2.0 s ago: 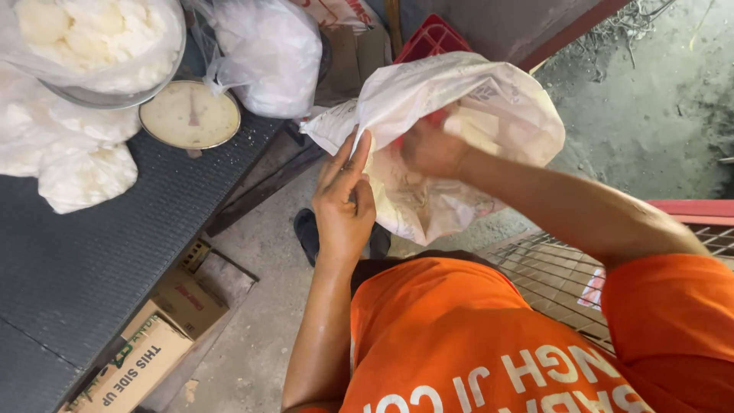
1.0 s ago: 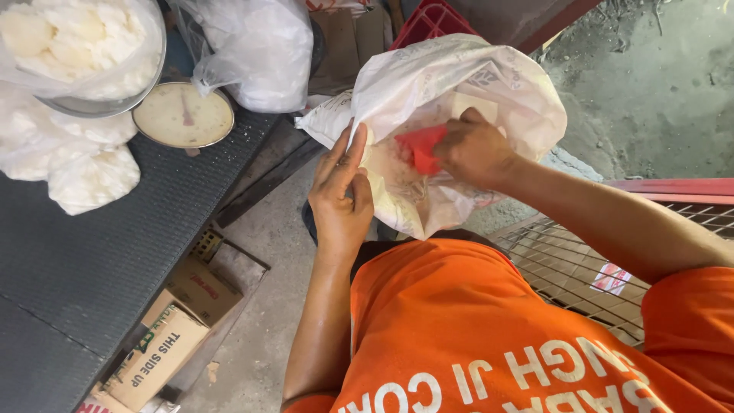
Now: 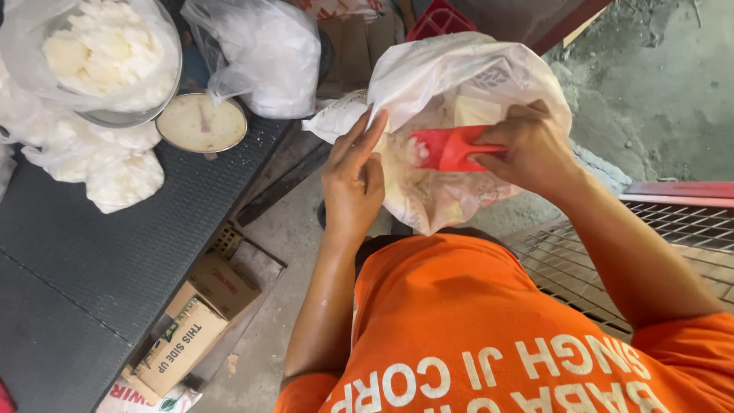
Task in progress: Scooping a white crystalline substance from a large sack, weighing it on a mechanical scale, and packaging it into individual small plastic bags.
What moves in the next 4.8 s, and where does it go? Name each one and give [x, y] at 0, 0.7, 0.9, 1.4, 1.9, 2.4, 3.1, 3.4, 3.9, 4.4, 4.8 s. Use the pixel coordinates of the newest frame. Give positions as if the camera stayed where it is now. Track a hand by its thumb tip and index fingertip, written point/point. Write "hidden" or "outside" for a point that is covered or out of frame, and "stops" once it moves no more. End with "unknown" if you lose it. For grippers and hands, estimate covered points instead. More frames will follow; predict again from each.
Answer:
red plastic scoop: [452, 149] [465, 143] [451, 149] [237, 132] [36, 128] [18, 122] [304, 101] [433, 114] [489, 146] [427, 121] [419, 135]
small plastic bag of white crystals: [101, 53] [101, 53] [101, 53] [101, 53] [116, 114] [115, 115] [127, 81] stops
left hand: [367, 157]/[378, 115] [344, 170]/[342, 138] [313, 173]/[310, 143] [99, 205]/[60, 174] [113, 185]/[111, 160] [91, 182]/[95, 171] [194, 190]/[186, 176] [275, 166]/[276, 151] [360, 180]/[360, 153] [372, 186]/[366, 148] [374, 182]/[368, 145]
right hand: [476, 162]/[478, 143] [523, 154]/[525, 136] [509, 152]/[508, 132] [272, 130]/[272, 96] [48, 132]/[31, 103] [30, 127]/[36, 115] [341, 135]/[353, 132] [476, 151]/[489, 152] [528, 158]/[547, 142] [449, 132]/[447, 127] [439, 137]/[435, 134]

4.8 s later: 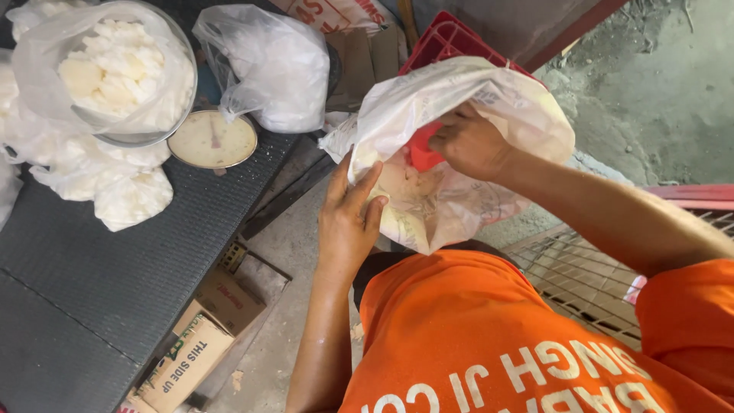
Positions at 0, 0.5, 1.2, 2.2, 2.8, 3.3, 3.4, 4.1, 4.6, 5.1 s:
red plastic scoop: [425, 148] [412, 148] [487, 177] [223, 148] [68, 107] [92, 101] [107, 97] [423, 106] [534, 144] [522, 134]
left hand: [384, 199]/[378, 163] [387, 197]/[386, 160] [377, 174]/[381, 143] [107, 187]/[75, 161] [117, 155]/[73, 125] [93, 160]/[42, 130] [80, 167]/[29, 140] [289, 152]/[271, 123] [391, 174]/[397, 150] [391, 159]/[401, 131]
right hand: [446, 150]/[442, 147] [434, 149]/[425, 138] [543, 189]/[552, 174] [262, 142]/[271, 114] [87, 113]/[85, 93] [128, 106]/[125, 86] [154, 103]/[156, 87] [466, 139]/[475, 134] [596, 167]/[613, 154] [589, 152]/[602, 144]

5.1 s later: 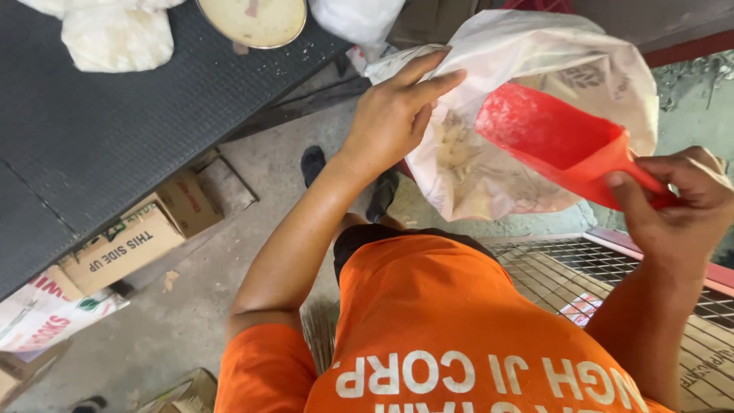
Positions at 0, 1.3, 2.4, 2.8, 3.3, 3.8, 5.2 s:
red plastic scoop: [560, 140] [438, 174] stops
left hand: [433, 103]/[463, 73] outside outside outside outside outside outside
right hand: [619, 180]/[635, 177] outside outside outside outside outside outside

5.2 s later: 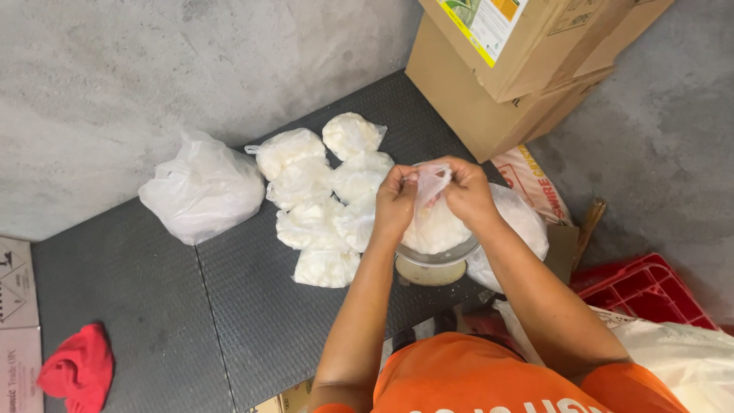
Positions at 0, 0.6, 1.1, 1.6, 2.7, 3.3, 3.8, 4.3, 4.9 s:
left hand: [414, 174]/[421, 176] [417, 188]/[414, 179] [414, 183]/[404, 177] [415, 180]/[411, 168] [408, 173]/[415, 165] [414, 181]/[424, 173] [387, 188]/[389, 171] [425, 236]/[417, 185] [426, 208]/[428, 195]
right hand: [435, 181]/[424, 170] [427, 207]/[417, 196] [424, 204]/[405, 201] [441, 184]/[434, 176] [473, 210]/[471, 208] [436, 211]/[423, 186] [471, 243]/[464, 237] [447, 235]/[426, 189] [461, 209]/[438, 194]

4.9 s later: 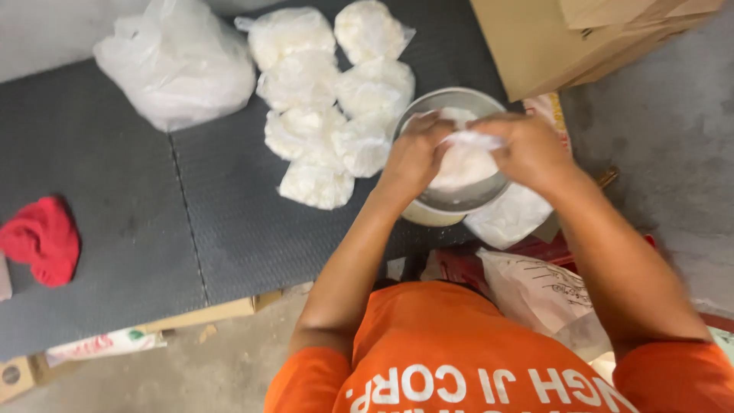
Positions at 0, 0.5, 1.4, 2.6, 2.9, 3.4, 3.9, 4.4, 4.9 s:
small plastic bag of white crystals: [462, 155] [418, 210] [334, 222] [347, 226] stops
plastic bag stuffed with empty bags: [510, 209] [510, 209] [510, 209] [510, 209] [548, 197] [544, 173] [542, 202] [565, 234] [558, 215]
empty translucent plastic bag: hidden hidden hidden hidden hidden [587, 204] outside [651, 411] outside
left hand: [449, 143]/[455, 128] [388, 191]/[393, 176] [345, 227]/[351, 210] [499, 260]/[516, 253] [494, 259]/[517, 242] [513, 205]/[506, 192] [497, 194]/[501, 190] [514, 232]/[514, 214] [549, 370]/[567, 333]
right hand: [492, 150]/[470, 128] [442, 189]/[413, 171] [360, 235]/[352, 215] [517, 181]/[522, 160] [526, 170]/[534, 161] [606, 216]/[611, 218] outside outside outside

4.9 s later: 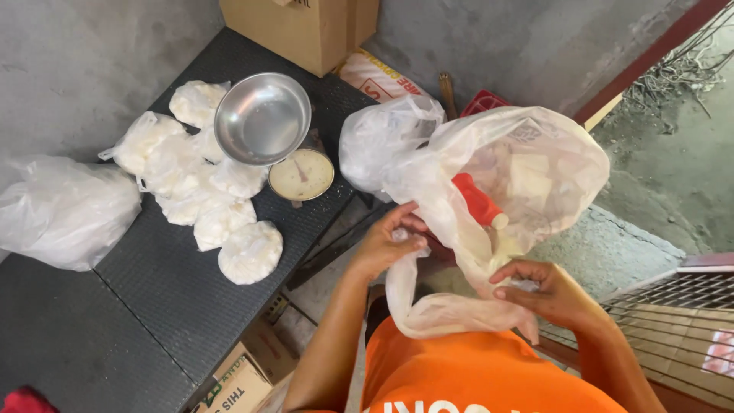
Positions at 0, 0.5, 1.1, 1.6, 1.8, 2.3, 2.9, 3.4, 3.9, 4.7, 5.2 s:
plastic bag stuffed with empty bags: [384, 140] [384, 140] [384, 140] [382, 151] [393, 153] [351, 121] [334, 120] [342, 126] [342, 126] [342, 126] hidden
empty translucent plastic bag: [442, 312] [376, 293] [330, 281] [402, 162] [405, 159] hidden hidden hidden hidden hidden hidden
small empty translucent plastic bag: hidden hidden hidden [360, 258] [351, 256] [330, 249] [303, 239] [317, 254] [366, 258] [380, 271] [373, 260]
left hand: [424, 241]/[421, 208] [264, 250]/[269, 242] [331, 288]/[334, 271] [380, 199]/[378, 184] [381, 186]/[384, 180] [347, 184]/[349, 157] [281, 235]/[281, 223] [290, 248]/[305, 240] [377, 268]/[376, 260] [383, 286]/[380, 273] [339, 257]/[347, 253]
right hand: [501, 292]/[495, 284] [481, 290]/[484, 276] [321, 308]/[316, 260] [410, 168]/[403, 144] [408, 159]/[392, 151] [343, 153]/[335, 148] [341, 130]/[324, 110] [315, 267]/[317, 255] [393, 280]/[385, 262] [392, 278]/[388, 256] [401, 271]/[396, 257]

